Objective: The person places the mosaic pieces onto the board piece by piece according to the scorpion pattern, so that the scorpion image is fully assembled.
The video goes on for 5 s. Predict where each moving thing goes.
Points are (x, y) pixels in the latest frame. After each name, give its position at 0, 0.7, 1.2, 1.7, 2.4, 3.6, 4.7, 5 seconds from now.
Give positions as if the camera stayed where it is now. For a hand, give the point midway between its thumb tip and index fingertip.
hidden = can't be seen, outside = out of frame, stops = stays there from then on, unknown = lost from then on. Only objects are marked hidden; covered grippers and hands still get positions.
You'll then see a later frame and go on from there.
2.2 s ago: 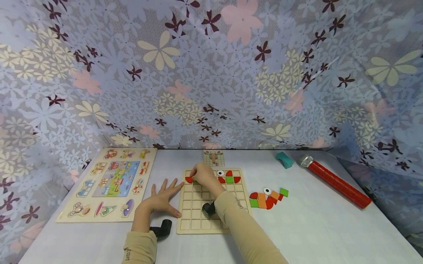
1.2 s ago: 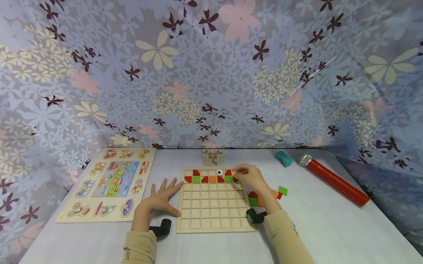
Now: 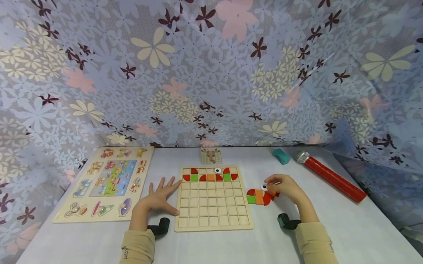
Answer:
green square tile: hidden hidden (280, 188) (282, 188) (250, 175) (219, 184) stops
right hand: (270, 184) (274, 189) (282, 186) (283, 184) (255, 171) (225, 181) (260, 180) (257, 193)

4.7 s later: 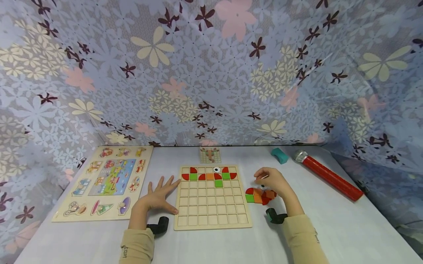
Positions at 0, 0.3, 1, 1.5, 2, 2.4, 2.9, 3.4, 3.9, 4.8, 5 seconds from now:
green square tile: (250, 198) (250, 198) (250, 197) (249, 189) (230, 175) (210, 178) (202, 183) stops
right hand: (259, 179) (256, 191) (254, 197) (255, 188) (234, 174) (215, 175) (208, 179) (208, 182) (214, 177) (250, 174) (259, 172)

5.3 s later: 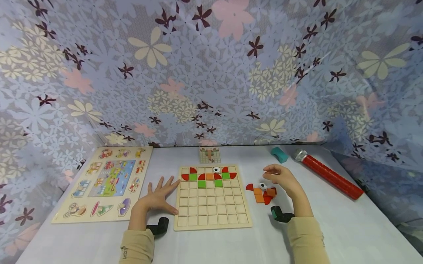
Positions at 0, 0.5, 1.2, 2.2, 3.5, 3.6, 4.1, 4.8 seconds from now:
red quarter-circle tile: (274, 191) (275, 191) (273, 189) (237, 184) (218, 191) stops
right hand: (268, 172) (277, 191) (273, 189) (241, 181) (228, 184) (231, 183) (256, 182) (254, 185)

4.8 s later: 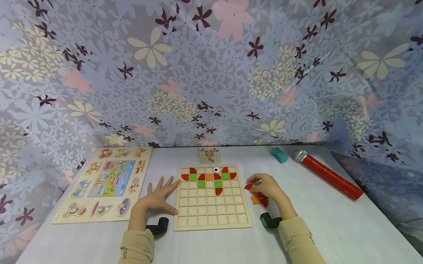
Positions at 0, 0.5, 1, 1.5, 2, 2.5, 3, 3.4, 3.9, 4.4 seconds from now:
red quarter-circle tile: (249, 187) (249, 184) (237, 180) (217, 177) (201, 189) stops
right hand: (254, 186) (251, 183) (240, 180) (218, 178) (206, 187) (207, 189) (211, 186) (233, 177) (259, 174) (270, 184)

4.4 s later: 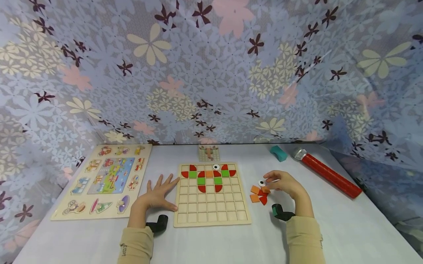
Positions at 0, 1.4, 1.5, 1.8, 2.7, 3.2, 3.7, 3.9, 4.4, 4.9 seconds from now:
orange square tile: (266, 189) (263, 180) (261, 179) (240, 174) (209, 180) stops
right hand: (269, 182) (265, 178) (263, 177) (243, 172) (215, 178) (219, 176) (244, 175) (251, 176) (256, 185) (255, 186)

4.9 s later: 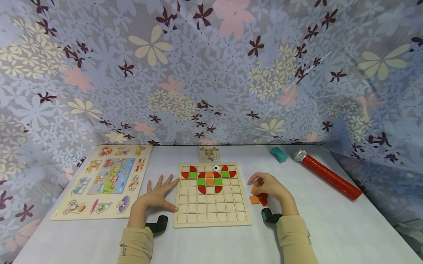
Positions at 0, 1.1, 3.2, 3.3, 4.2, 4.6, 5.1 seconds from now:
orange square tile: (254, 188) (236, 181) (210, 189) stops
orange square tile: (254, 199) (254, 199) (254, 199) (254, 199) (254, 195) (254, 193) (247, 188)
right hand: (255, 187) (239, 176) (251, 188) (255, 191) (254, 194) (254, 191) (249, 181)

